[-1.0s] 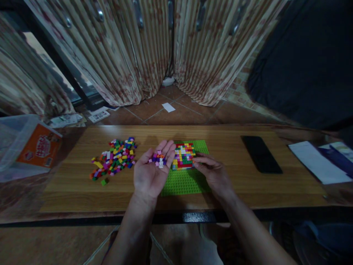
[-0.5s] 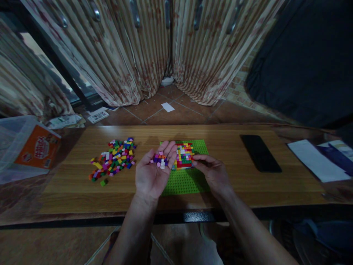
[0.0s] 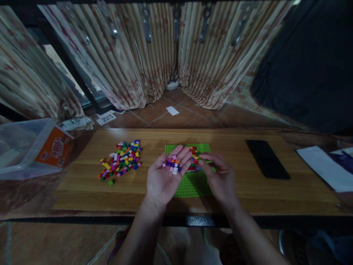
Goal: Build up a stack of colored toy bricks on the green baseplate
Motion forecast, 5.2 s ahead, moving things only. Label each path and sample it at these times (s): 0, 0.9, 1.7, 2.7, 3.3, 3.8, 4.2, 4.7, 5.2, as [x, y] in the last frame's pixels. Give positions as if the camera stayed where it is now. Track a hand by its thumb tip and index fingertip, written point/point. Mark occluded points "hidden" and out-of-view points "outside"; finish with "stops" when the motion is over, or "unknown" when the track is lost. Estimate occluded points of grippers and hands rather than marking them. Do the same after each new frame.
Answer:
handful of small toy bricks: [173, 165] [177, 168] [168, 164] [166, 163] [167, 164] [175, 166] [174, 166] [178, 171] [179, 172]
small orange brick: hidden [188, 163] [202, 163] [202, 165] [198, 161] hidden hidden hidden hidden
left hand: [169, 154]/[182, 147] [173, 156]/[186, 148] [164, 153]/[175, 145] [162, 152]/[174, 145] [162, 152]/[174, 144] [170, 154]/[184, 148] [167, 153]/[182, 147] [173, 157]/[183, 153] [175, 157]/[181, 158]
right hand: [200, 162]/[199, 159] [191, 164]/[188, 162] [203, 165]/[201, 164] [202, 165]/[202, 164] [198, 161]/[200, 162] [203, 159]/[203, 159] [182, 175]/[179, 170] [188, 167]/[182, 160] [189, 166]/[182, 162]

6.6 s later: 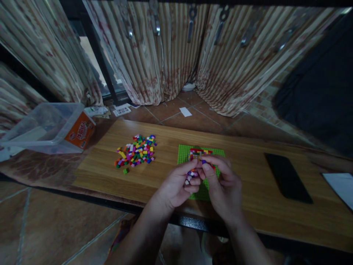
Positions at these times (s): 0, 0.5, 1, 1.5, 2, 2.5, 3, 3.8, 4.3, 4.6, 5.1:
handful of small toy bricks: [190, 177] hidden hidden hidden hidden hidden hidden hidden [178, 165] [178, 165] [180, 166]
small dark purple brick: [204, 162] [201, 166] [226, 166] [212, 172] [215, 171] [213, 172] [212, 172] hidden hidden hidden hidden
small magenta brick: hidden hidden [184, 155] [184, 155] [185, 155] [185, 155] [193, 158] [206, 167] [210, 171] stops
left hand: [198, 161]/[201, 170] [203, 165]/[199, 169] [184, 154]/[185, 157] [183, 154]/[184, 157] [184, 154]/[185, 157] [184, 154]/[185, 157] [194, 157]/[193, 160] [208, 166]/[207, 171] [183, 155]/[188, 157] [183, 156]/[188, 158] [177, 150]/[191, 152]
right hand: [205, 166]/[200, 160] [204, 168]/[201, 164] [227, 169]/[227, 166] [213, 174]/[213, 172] [214, 172]/[216, 171] [214, 171]/[215, 173] [214, 173]/[213, 174] [212, 169]/[209, 166] [212, 174]/[211, 172] stops

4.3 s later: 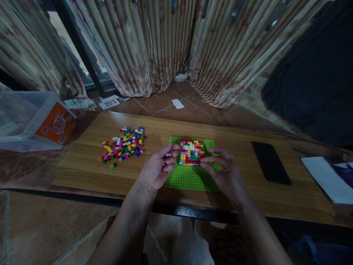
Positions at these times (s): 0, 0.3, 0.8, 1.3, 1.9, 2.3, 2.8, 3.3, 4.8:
handful of small toy bricks: [167, 156] [167, 157] [170, 158] [180, 162] [169, 158] [163, 157] [164, 157] [165, 156] [159, 156]
small purple brick: hidden hidden hidden hidden [201, 153] [197, 163] [198, 162] [197, 161] [199, 158]
left hand: [172, 146]/[177, 148] [172, 147]/[177, 148] [166, 141]/[180, 143] [171, 141]/[192, 143] [164, 139]/[184, 140] [157, 137]/[175, 138] [157, 138]/[175, 138] [160, 138]/[178, 139] [155, 142]/[164, 142]
right hand: [202, 164]/[201, 162] [202, 162]/[202, 161] [202, 161]/[202, 163] [191, 162]/[186, 156] [205, 156]/[203, 155] [200, 163]/[199, 163] [200, 162]/[200, 163] [201, 162]/[199, 163] [202, 158]/[201, 159]

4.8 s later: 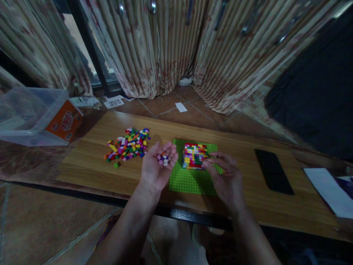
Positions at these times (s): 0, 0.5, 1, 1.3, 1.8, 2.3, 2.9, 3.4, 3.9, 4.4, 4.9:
handful of small toy bricks: [164, 158] [163, 159] [164, 160] [165, 159] [172, 161] [177, 161] [180, 163] [172, 162] [170, 162] [173, 162] [166, 159]
small purple brick: hidden hidden hidden hidden hidden hidden [186, 162] [198, 158] [197, 157] [206, 155] [195, 165]
left hand: [160, 143]/[170, 144] [158, 143]/[169, 143] [161, 143]/[169, 144] [162, 144]/[171, 145] [167, 142]/[182, 143] [167, 140]/[191, 141] [169, 141]/[193, 142] [169, 143]/[184, 145] [168, 144]/[181, 146] [169, 143]/[185, 147] [163, 143]/[174, 144]
right hand: [206, 162]/[205, 163] [202, 164]/[202, 166] [202, 163]/[201, 164] [217, 156]/[212, 156] [204, 157]/[204, 152] [209, 160]/[211, 152] [188, 163]/[185, 160] [199, 162]/[198, 153] [198, 162]/[195, 157] [207, 160]/[203, 151] [198, 167]/[194, 164]

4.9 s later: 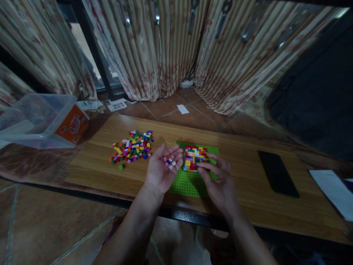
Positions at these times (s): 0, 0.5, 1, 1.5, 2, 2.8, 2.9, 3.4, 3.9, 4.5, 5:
handful of small toy bricks: [169, 161] [170, 161] [173, 163] [176, 164] [178, 164] [177, 165] [177, 165] hidden hidden hidden [165, 164]
small purple brick: hidden hidden hidden hidden hidden [180, 168] [179, 167] [192, 157] [192, 160] [195, 166] [196, 167]
left hand: [166, 145]/[177, 147] [166, 145]/[177, 146] [169, 146]/[180, 148] [172, 145]/[185, 148] [171, 145]/[187, 148] [171, 145]/[192, 149] [171, 145]/[191, 149] [185, 154]/[187, 159] [192, 158]/[191, 165] [171, 150]/[174, 150] [173, 150]/[176, 151]
right hand: [201, 168]/[197, 166] [202, 169]/[200, 167] [202, 168]/[199, 168] [200, 167]/[201, 166] [200, 167]/[200, 166] [183, 169]/[176, 165] [181, 169]/[177, 164] [196, 161]/[191, 157] [194, 163]/[191, 160] [197, 167]/[196, 166] [197, 166]/[197, 168]

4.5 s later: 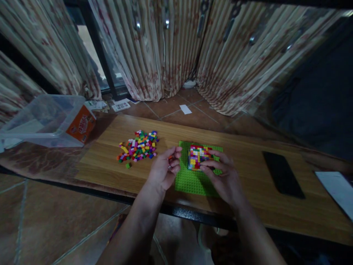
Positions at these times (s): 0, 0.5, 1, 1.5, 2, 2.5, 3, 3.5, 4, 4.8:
handful of small toy bricks: hidden [172, 162] [182, 163] [186, 168] [171, 163] [173, 164] [172, 165] [176, 163] [181, 163] [169, 159]
small orange brick: hidden hidden [184, 158] [195, 157] [206, 156] [197, 165] [199, 165] [198, 167] hidden hidden
small white brick: hidden hidden hidden hidden hidden hidden hidden [180, 165] [187, 163] [196, 166]
left hand: [177, 149]/[180, 150] [179, 150]/[182, 150] [176, 143]/[194, 146] [179, 146]/[197, 149] [168, 146]/[177, 147] [173, 150]/[179, 149] [173, 150]/[179, 149] [171, 145]/[183, 147] [170, 141]/[190, 145] [160, 140]/[176, 140]
right hand: [202, 167]/[201, 165] [202, 165]/[202, 167] [205, 166]/[203, 165] [191, 163]/[187, 158] [209, 160]/[204, 156] [200, 167]/[196, 166] [200, 165]/[199, 168] [200, 167]/[199, 167] [191, 166]/[187, 160] [200, 167]/[196, 166]

